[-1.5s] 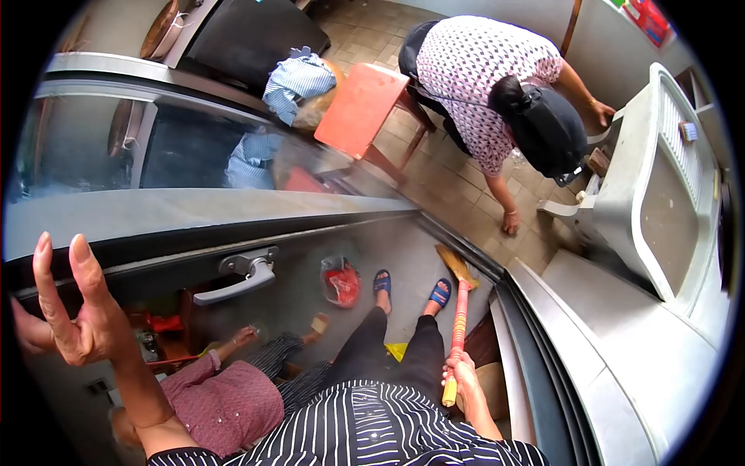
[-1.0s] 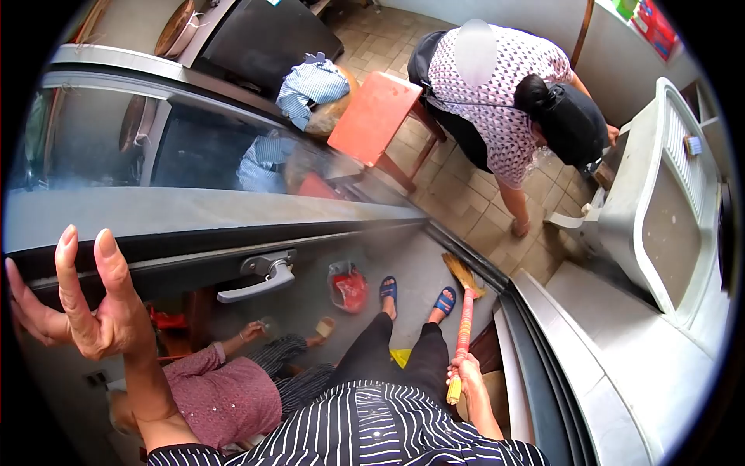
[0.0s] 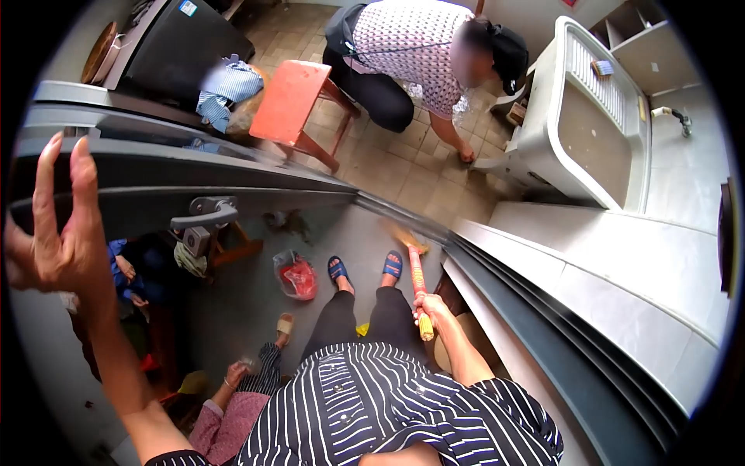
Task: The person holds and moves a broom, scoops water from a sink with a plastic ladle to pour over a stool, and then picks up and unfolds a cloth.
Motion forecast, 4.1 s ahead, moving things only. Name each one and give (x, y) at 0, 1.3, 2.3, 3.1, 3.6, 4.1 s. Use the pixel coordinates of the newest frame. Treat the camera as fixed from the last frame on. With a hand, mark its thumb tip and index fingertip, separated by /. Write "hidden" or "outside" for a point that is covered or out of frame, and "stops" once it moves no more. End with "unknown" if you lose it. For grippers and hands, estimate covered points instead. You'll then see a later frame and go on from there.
straw broom with red striped handle: (417, 274) (369, 311) (351, 323) (345, 332) (357, 320) (357, 319)
right hand: (414, 303)/(417, 300) (388, 324)/(381, 320) (375, 326)/(363, 322) (371, 336)/(361, 335) (377, 325)/(376, 331) (376, 328)/(375, 328)

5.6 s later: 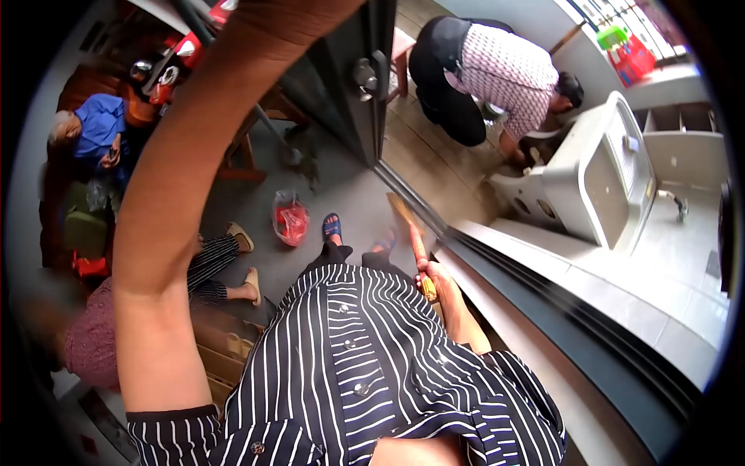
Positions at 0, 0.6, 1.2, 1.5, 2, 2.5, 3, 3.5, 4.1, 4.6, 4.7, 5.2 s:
straw broom with red striped handle: (417, 242) (442, 240) (439, 241) (438, 225) (455, 219) (422, 170) (448, 179) (443, 176) (429, 179) (438, 201) (428, 206) (396, 233)
right hand: (418, 266)/(418, 269) (432, 269)/(433, 272) (430, 269)/(432, 267) (427, 263)/(432, 258) (439, 246)/(441, 245) (416, 188)/(416, 189) (440, 209)/(442, 208) (429, 204)/(430, 201) (425, 207)/(425, 206) (439, 227)/(441, 227) (436, 232)/(437, 233) (418, 257)/(419, 251)

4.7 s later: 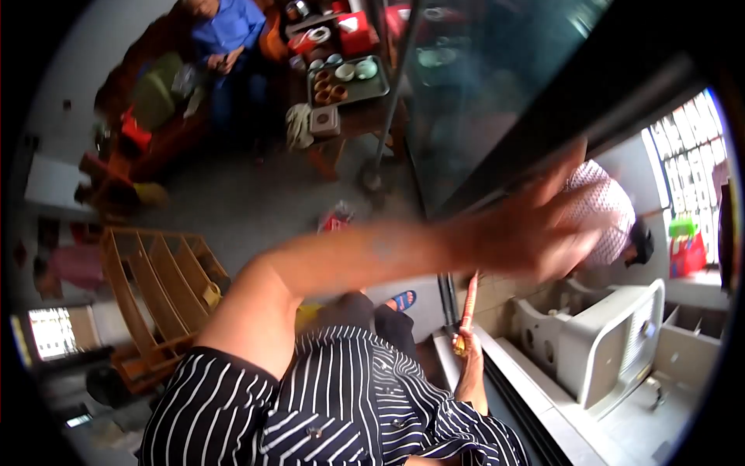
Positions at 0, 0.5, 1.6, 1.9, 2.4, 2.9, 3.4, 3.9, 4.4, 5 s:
straw broom with red striped handle: (470, 298) (436, 308) (450, 323) (463, 311) (479, 296) (475, 291) (436, 312) (451, 305) (459, 313) (473, 288)
left hand: (564, 244)/(579, 236) (248, 303)/(237, 289) (284, 332)/(283, 336) (314, 287)/(313, 280) (445, 309)/(429, 304) (390, 308)/(390, 298) (276, 334)/(275, 341) (262, 310)/(261, 310) (417, 319)/(404, 311) (437, 320)/(435, 307)
right hand: (463, 323)/(464, 324) (441, 337)/(445, 333) (464, 335)/(464, 335) (472, 316)/(467, 321) (444, 300)/(434, 298) (445, 305)/(450, 306) (447, 303)/(451, 307) (437, 330)/(440, 331) (435, 322)/(428, 319) (445, 294)/(453, 296)

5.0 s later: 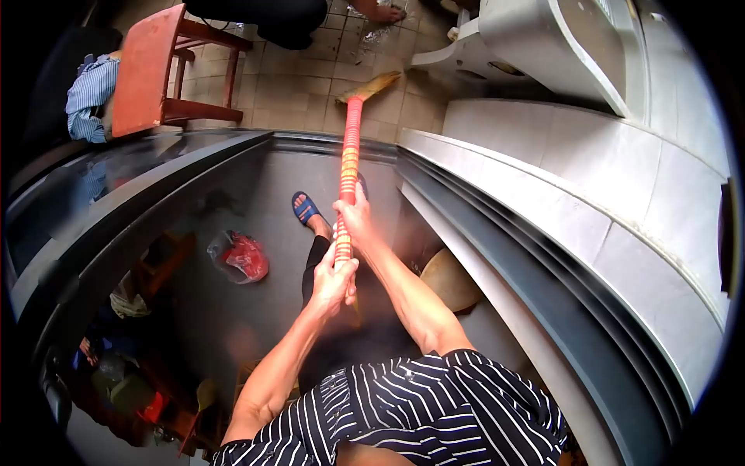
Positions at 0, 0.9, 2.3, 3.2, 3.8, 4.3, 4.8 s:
straw broom with red striped handle: (349, 163) (381, 138) (447, 77) (361, 104) (337, 115) (411, 105) (417, 115)
left hand: (356, 264)/(344, 243) (341, 204)/(347, 210) (427, 113)/(428, 111) (324, 164)/(329, 173) (305, 193)/(310, 198) (378, 183)/(365, 156) (369, 208)/(362, 169)
right hand: (340, 206)/(352, 188) (360, 159)/(383, 153) (439, 92)/(434, 95) (342, 136)/(361, 135) (313, 150)/(328, 147) (390, 124)/(396, 126) (391, 134)/(396, 135)

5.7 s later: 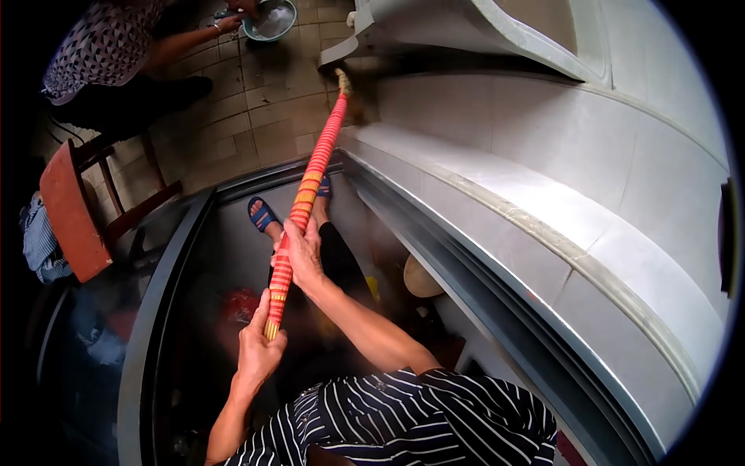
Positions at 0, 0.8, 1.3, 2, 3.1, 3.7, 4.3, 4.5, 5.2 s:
straw broom with red striped handle: (312, 181) (319, 187) (327, 243) (274, 263) (266, 333) (363, 322) (412, 253) (416, 250) (403, 232)
left hand: (281, 326)/(269, 286) (276, 390)/(263, 352) (268, 416)/(249, 393) (258, 418)/(245, 406) (305, 461)/(316, 454) (284, 446)/(294, 437) (273, 436)/(280, 436) (279, 437)/(284, 438) (233, 365)/(239, 372)
right hand: (290, 217)/(296, 214) (302, 238)/(302, 232) (299, 299)/(308, 293) (275, 374)/(272, 352) (307, 416)/(298, 413) (419, 418)/(409, 414) (492, 299)/(479, 291) (503, 293)/(490, 282) (476, 346)/(473, 335)

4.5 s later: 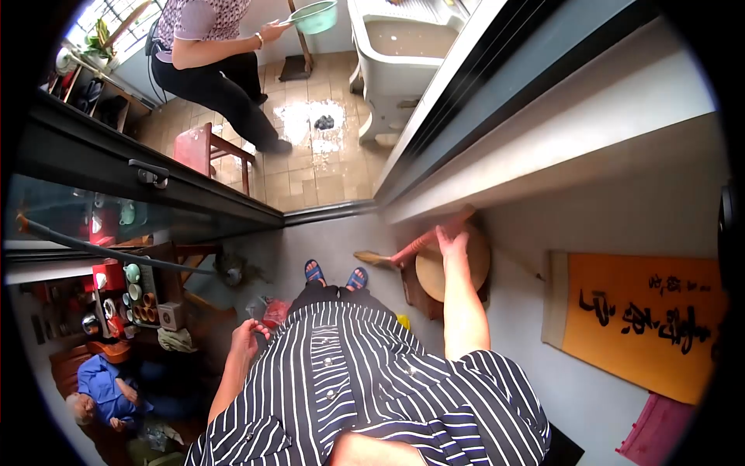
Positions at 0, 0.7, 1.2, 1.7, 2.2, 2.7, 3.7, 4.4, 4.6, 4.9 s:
straw broom with red striped handle: (416, 246) (405, 233) stops
left hand: (252, 319)/(256, 323) (263, 216)/(263, 224) (402, 63)/(410, 59) (288, 213)/(286, 211) (249, 274)/(250, 275) (239, 277)/(241, 279) (236, 266)/(239, 270) stops
right hand: (464, 225)/(453, 222) (429, 231)/(428, 229) (403, 192)/(410, 181) (365, 302)/(371, 297) (375, 321)/(378, 316) (370, 308)/(372, 302) (354, 301)/(359, 297) (363, 301)/(366, 298) stops

